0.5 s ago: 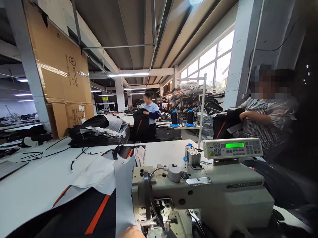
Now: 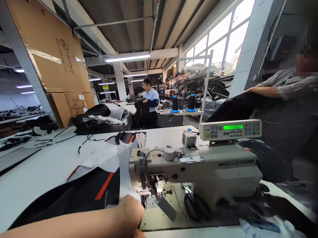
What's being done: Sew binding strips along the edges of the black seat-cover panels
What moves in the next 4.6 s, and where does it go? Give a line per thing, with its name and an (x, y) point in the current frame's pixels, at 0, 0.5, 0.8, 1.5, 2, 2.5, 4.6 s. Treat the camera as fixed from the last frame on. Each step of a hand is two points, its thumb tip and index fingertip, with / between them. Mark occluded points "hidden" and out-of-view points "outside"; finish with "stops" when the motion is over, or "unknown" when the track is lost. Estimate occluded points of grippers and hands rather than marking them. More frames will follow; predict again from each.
black and grey seat cover with orange stripe: (92, 195) (89, 221) (90, 219) (91, 214) (96, 212) (95, 208) (81, 216)
left hand: (143, 222)/(134, 224) (136, 236)/(142, 223) (135, 234)/(143, 212) (138, 222)/(141, 219) (132, 226)/(136, 224) (138, 222)/(143, 219) outside

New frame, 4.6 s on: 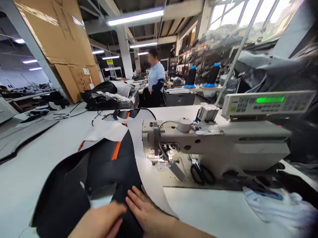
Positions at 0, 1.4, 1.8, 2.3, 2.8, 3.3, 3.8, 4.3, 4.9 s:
black and grey seat cover with orange stripe: (102, 169) (109, 167) (113, 165) (114, 162) (117, 156) (117, 155) (118, 151) (116, 151) (114, 150)
left hand: (122, 221)/(129, 211) (145, 189)/(149, 192) (140, 190)/(150, 188) (145, 187)/(156, 182) (149, 174)/(154, 177) (148, 179)/(153, 181) (150, 169)/(153, 174) (151, 167)/(153, 170) (150, 159)/(155, 158)
right hand: (131, 231)/(126, 199) (152, 209)/(147, 209) (143, 215)/(138, 207) (147, 207)/(143, 197) (144, 196)/(141, 189) (146, 198)/(143, 187) (149, 197)/(145, 185) (151, 191)/(147, 181) (151, 188)/(149, 175)

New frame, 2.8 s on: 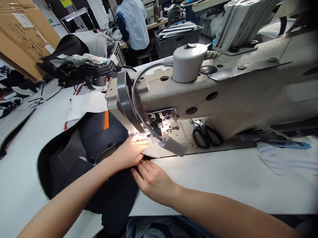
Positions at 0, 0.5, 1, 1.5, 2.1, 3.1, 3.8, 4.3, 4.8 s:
black and grey seat cover with orange stripe: (94, 142) (95, 141) (95, 135) (94, 135) (93, 134) hidden (37, 178) (57, 192) (75, 204)
left hand: (142, 150)/(148, 152) (141, 156)/(148, 157) (143, 144)/(147, 148) (144, 141)/(147, 143) (142, 133)/(148, 130) unknown
right hand: (139, 175)/(134, 168) (141, 176)/(137, 165) (144, 174)/(139, 162) (146, 167)/(141, 157) (146, 163)/(143, 151) unknown

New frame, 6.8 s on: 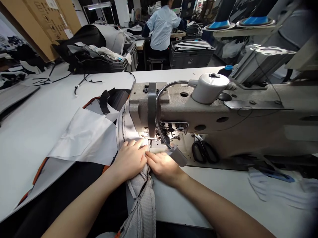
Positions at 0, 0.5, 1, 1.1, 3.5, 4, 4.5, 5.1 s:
black and grey seat cover with orange stripe: (99, 164) (94, 167) (79, 174) (73, 175) (109, 127) hidden hidden hidden
white binding strip with blue stripes: (282, 189) (282, 189) (282, 189) (282, 189) (282, 189) (282, 189) (246, 195) (184, 194)
right hand: (151, 160)/(146, 156) (153, 155)/(147, 152) (156, 154)/(147, 149) (156, 156)/(147, 150) unknown

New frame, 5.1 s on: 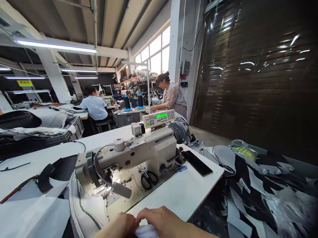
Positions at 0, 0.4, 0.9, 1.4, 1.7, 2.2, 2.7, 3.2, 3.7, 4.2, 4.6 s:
black and grey seat cover with orange stripe: (42, 212) (42, 212) outside (75, 206) (72, 207) (73, 206) (78, 202) (69, 202) (57, 206) (54, 206) (59, 199)
white binding strip with blue stripes: (146, 231) (144, 230) (138, 237) outside outside outside outside outside outside outside outside
left hand: (136, 233)/(134, 235) (125, 216)/(130, 218) (114, 213)/(115, 219) (115, 222)/(114, 209) (101, 232)/(102, 227) (98, 231)/(106, 212) (98, 223)/(114, 211) (102, 228)/(112, 208) (102, 228)/(109, 224) (100, 228)/(108, 224) (103, 216)/(110, 219)
right hand: outside/(136, 223) outside/(145, 216) outside outside/(121, 236) (118, 228)/(114, 210) (113, 227)/(113, 206) (107, 236)/(108, 208) (117, 206)/(113, 205) (112, 212)/(105, 205) (115, 209)/(107, 204) (113, 206)/(108, 203)

